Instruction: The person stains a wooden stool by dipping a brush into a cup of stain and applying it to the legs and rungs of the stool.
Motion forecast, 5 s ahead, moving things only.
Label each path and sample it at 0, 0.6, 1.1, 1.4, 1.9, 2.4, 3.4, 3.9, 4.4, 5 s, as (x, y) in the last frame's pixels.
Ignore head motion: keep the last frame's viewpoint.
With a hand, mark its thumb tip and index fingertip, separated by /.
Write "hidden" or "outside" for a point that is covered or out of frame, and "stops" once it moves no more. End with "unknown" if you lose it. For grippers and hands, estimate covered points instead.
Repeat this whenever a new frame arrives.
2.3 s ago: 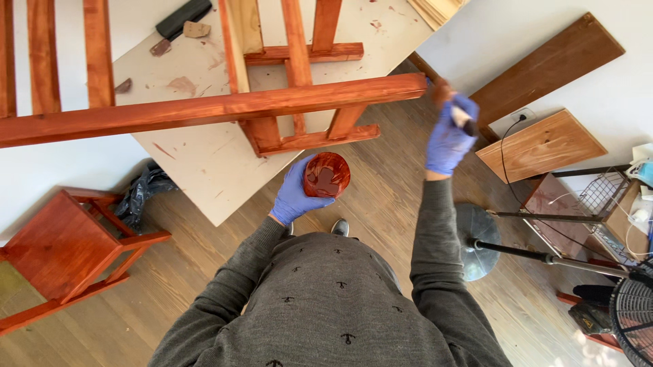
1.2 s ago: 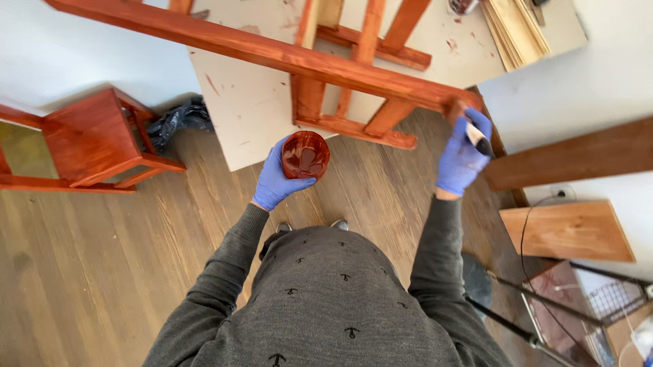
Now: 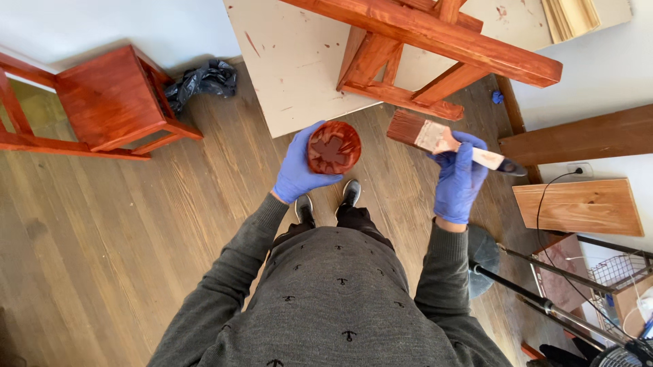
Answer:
paintbrush with black-tipped handle: (454, 146) (486, 128) (482, 100) (496, 97) (509, 88) (473, 80) (457, 67) (474, 53) (504, 31) outside
plastic cup of red stain: (334, 149) (401, 120) (443, 115) (449, 110) (448, 102) (422, 91) (386, 78) (407, 55) (410, 50) (414, 54)
left hand: (343, 182)/(322, 125) (411, 153)/(396, 91) (451, 143)/(441, 84) (458, 140)/(448, 80) (455, 132)/(445, 73) (429, 120)/(419, 56) (395, 109)/(384, 41) (414, 91)/(398, 22) (420, 86)/(397, 20) (427, 92)/(409, 32)
right hand: (468, 143)/(464, 141) (473, 118)/(494, 113) (476, 90)/(480, 90) (491, 87)/(494, 86) (502, 82)/(504, 79) (471, 70)/(472, 69) (465, 56)/(467, 52) (469, 54)/(478, 45) (527, 26)/(523, 20) outside

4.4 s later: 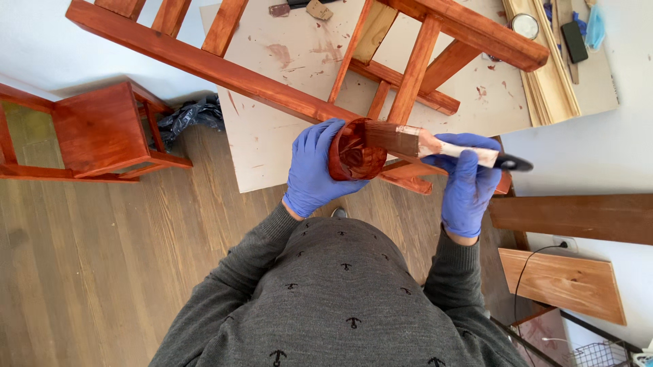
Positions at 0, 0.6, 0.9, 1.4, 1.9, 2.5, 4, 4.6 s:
paintbrush with black-tipped handle: (445, 149) (502, 91) (475, 74) (467, 85) (481, 68) (493, 25) (477, 45) (478, 56)
plastic cup of red stain: (357, 150) (361, 153) (359, 156) (347, 164) (352, 168) (364, 159) (388, 101) (380, 137)
left hand: (367, 182)/(344, 122) (374, 189)/(356, 134) (374, 185)/(345, 132) (367, 189)/(329, 144) (368, 190)/(332, 147) (381, 192)/(348, 137) (411, 132)/(367, 80) (407, 165)/(373, 124)
right hand: (464, 150)/(465, 141) (521, 85)/(524, 77) (481, 63)/(481, 62) (464, 81)/(473, 75) (476, 62)/(489, 55) (497, 15)/(504, 18) (479, 34)/(485, 34) (471, 58)/(483, 53)

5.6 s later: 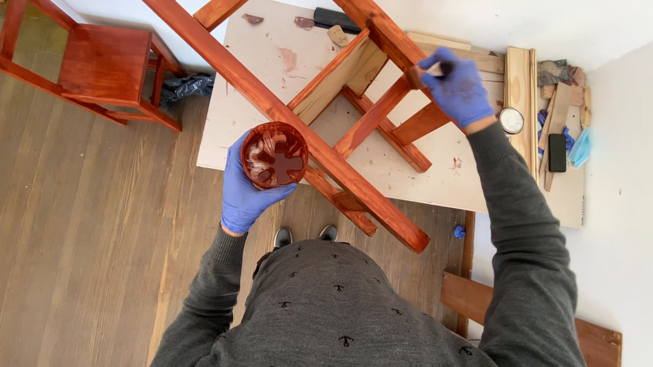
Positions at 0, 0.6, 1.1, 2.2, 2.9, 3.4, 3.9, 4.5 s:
paintbrush with black-tipped handle: (428, 72) (404, 84) (363, 126) (417, 132) (426, 120) (422, 93) (375, 87) (400, 74)
plastic cup of red stain: (273, 156) (271, 161) (267, 163) (288, 155) (301, 156) (299, 156) (286, 142) (247, 100)
left hand: (295, 183)/(257, 131) (294, 186)/(255, 136) (289, 194)/(249, 141) (309, 185)/(267, 127) (323, 188)/(280, 133) (320, 182)/(279, 134) (308, 168)/(267, 118) (255, 130)/(238, 67)
right hand: (416, 71)/(425, 64) (394, 95)/(397, 88) (360, 130)/(357, 121) (400, 134)/(409, 133) (420, 120)/(425, 123) (408, 95)/(418, 86) (364, 91)/(375, 89) (390, 68)/(405, 68)

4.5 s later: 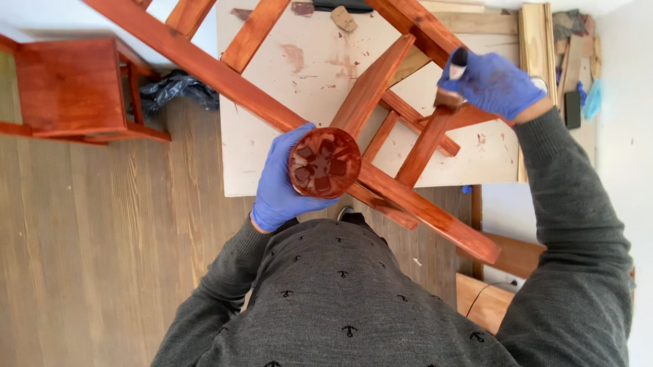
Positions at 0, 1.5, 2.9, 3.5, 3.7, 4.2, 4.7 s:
paintbrush with black-tipped handle: (452, 82) (419, 111) (624, 259) (558, 252) (582, 255) (568, 250) (590, 132)
plastic cup of red stain: (323, 163) (322, 142) (452, 213) (514, 241) (516, 238) (498, 211) (430, 138)
left hand: (338, 192)/(308, 127) (328, 181)/(312, 109) (453, 244)/(448, 180) (511, 265)/(528, 218) (513, 262)/(528, 213) (497, 239)/(506, 188) (437, 174)/(421, 116)
right hand: (442, 77)/(457, 74) (407, 111)/(407, 115) (632, 268)/(646, 252) (535, 246)/(553, 241) (560, 250)/(577, 245) (547, 244)/(556, 243) (583, 126)/(598, 121)

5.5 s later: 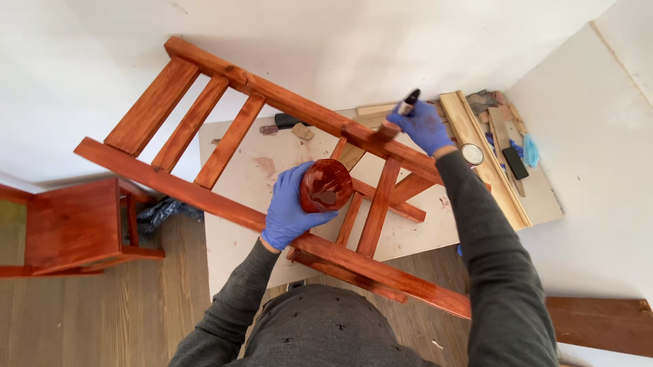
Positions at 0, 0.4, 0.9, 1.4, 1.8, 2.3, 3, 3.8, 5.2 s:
paintbrush with black-tipped handle: (398, 116) (400, 118) (385, 114) (377, 101) (382, 100) (377, 94) (379, 110) (456, 149) (456, 144)
plastic cup of red stain: (325, 187) (294, 173) (299, 175) (316, 161) (325, 170) (323, 172) (312, 174) (326, 173) (324, 176)
left hand: (337, 217)/(314, 165) (307, 204)/(279, 154) (309, 201)/(282, 155) (333, 189)/(303, 143) (345, 196)/(311, 153) (343, 201)/(309, 158) (327, 199)/(296, 155) (333, 204)/(315, 154) (330, 208)/(311, 157)
right hand: (382, 116)/(393, 120) (384, 120)/(397, 121) (378, 113)/(382, 118) (367, 101)/(371, 96) (367, 104)/(379, 108) (364, 101)/(375, 103) (371, 115)/(378, 117) (443, 153)/(446, 148) (442, 146)/(447, 144)

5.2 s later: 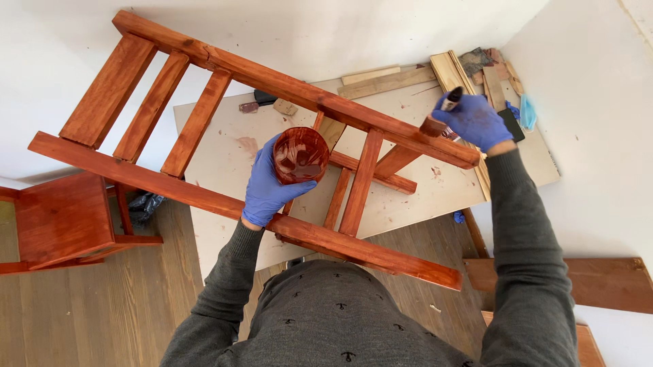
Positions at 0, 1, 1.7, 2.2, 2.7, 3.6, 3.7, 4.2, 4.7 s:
paintbrush with black-tipped handle: (442, 112) (419, 99) (432, 187) (472, 197) (463, 176) (441, 106) (455, 109) (348, 75) (413, 104)
plastic cup of red stain: (300, 156) (310, 166) (401, 194) (424, 203) (400, 182) (326, 161) (322, 161) (303, 162) (305, 161)
left hand: (309, 189)/(285, 137) (322, 195)/(298, 141) (415, 222)/(396, 169) (440, 232)/(419, 180) (416, 213)/(386, 161) (340, 189)/(311, 139) (336, 188)/(308, 137) (318, 190)/(287, 141) (315, 188)/(290, 137)
right hand: (427, 115)/(433, 113) (398, 97)/(404, 93) (415, 182)/(425, 180) (446, 191)/(459, 191) (438, 174)/(447, 171) (432, 103)/(441, 109) (441, 107)/(451, 113) (337, 79)/(344, 80) (405, 103)/(413, 105)

